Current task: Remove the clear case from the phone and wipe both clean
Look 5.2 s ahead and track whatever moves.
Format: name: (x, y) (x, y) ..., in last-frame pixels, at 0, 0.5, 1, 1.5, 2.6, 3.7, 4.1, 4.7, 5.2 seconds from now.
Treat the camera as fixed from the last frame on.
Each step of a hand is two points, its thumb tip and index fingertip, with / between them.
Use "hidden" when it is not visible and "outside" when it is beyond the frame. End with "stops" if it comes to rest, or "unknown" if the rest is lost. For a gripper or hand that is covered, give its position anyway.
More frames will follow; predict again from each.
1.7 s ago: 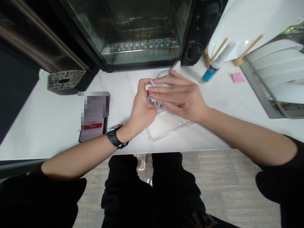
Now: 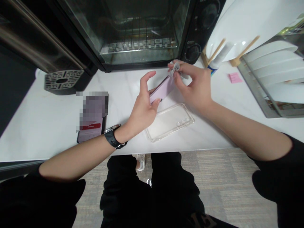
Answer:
grey cleaning cloth: (177, 70) (167, 80) (165, 85) (177, 68) (179, 65) (174, 69) (161, 91) (174, 70) (159, 96)
left hand: (165, 98)/(157, 72) (165, 99)/(155, 69) (163, 99)/(153, 66) (164, 100)/(156, 68) (162, 101)/(158, 70) (164, 101)/(153, 67) (164, 100)/(152, 65) (163, 101)/(154, 65) (167, 101)/(156, 63)
right hand: (174, 74)/(166, 76) (165, 88)/(156, 88) (164, 92)/(155, 91) (171, 75)/(167, 78) (177, 67)/(173, 77) (172, 76)/(162, 75) (161, 95)/(148, 90) (170, 78)/(161, 77) (161, 100)/(146, 97)

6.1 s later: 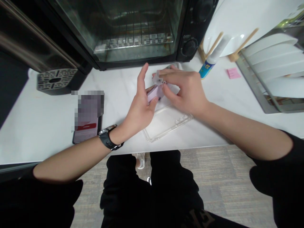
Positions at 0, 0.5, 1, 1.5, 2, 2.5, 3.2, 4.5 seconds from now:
lilac smartphone: (160, 89) (160, 89) (160, 88) (160, 89) (161, 87) (161, 88) (148, 80) hidden
grey cleaning cloth: (161, 78) (163, 77) (164, 76) (162, 79) (166, 74) (157, 94) (177, 57) (158, 107)
left hand: (161, 98)/(150, 61) (162, 99)/(149, 62) (162, 99)/(149, 62) (162, 99)/(150, 61) (162, 100)/(149, 63) (163, 100)/(149, 62) (146, 83)/(136, 63) (160, 95)/(145, 106)
right hand: (161, 86)/(150, 85) (165, 86)/(152, 84) (165, 84)/(153, 81) (165, 88)/(151, 83) (167, 82)/(155, 78) (159, 95)/(143, 92) (180, 62)/(164, 61) (163, 101)/(143, 95)

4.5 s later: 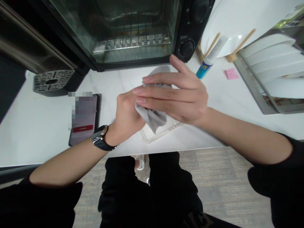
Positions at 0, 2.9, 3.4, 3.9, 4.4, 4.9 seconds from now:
lilac smartphone: hidden hidden (149, 92) (149, 92) (149, 92) (142, 103)
grey cleaning cloth: (154, 109) (150, 112) (163, 92) (150, 113) (162, 93) (158, 107)
right hand: (159, 103)/(138, 98) (158, 107)/(134, 112) (175, 95)/(151, 72) (160, 106)/(136, 103) (176, 95)/(147, 77) (171, 105)/(142, 96)

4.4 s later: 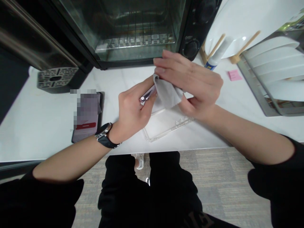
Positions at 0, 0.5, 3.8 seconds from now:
lilac smartphone: (153, 91) (146, 102) hidden
grey cleaning cloth: (167, 92) (163, 105) hidden
left hand: (157, 91)/(155, 98) (151, 97)/(151, 106) (158, 96)/(150, 104)
right hand: (181, 94)/(153, 75) (176, 104)/(148, 94) unknown

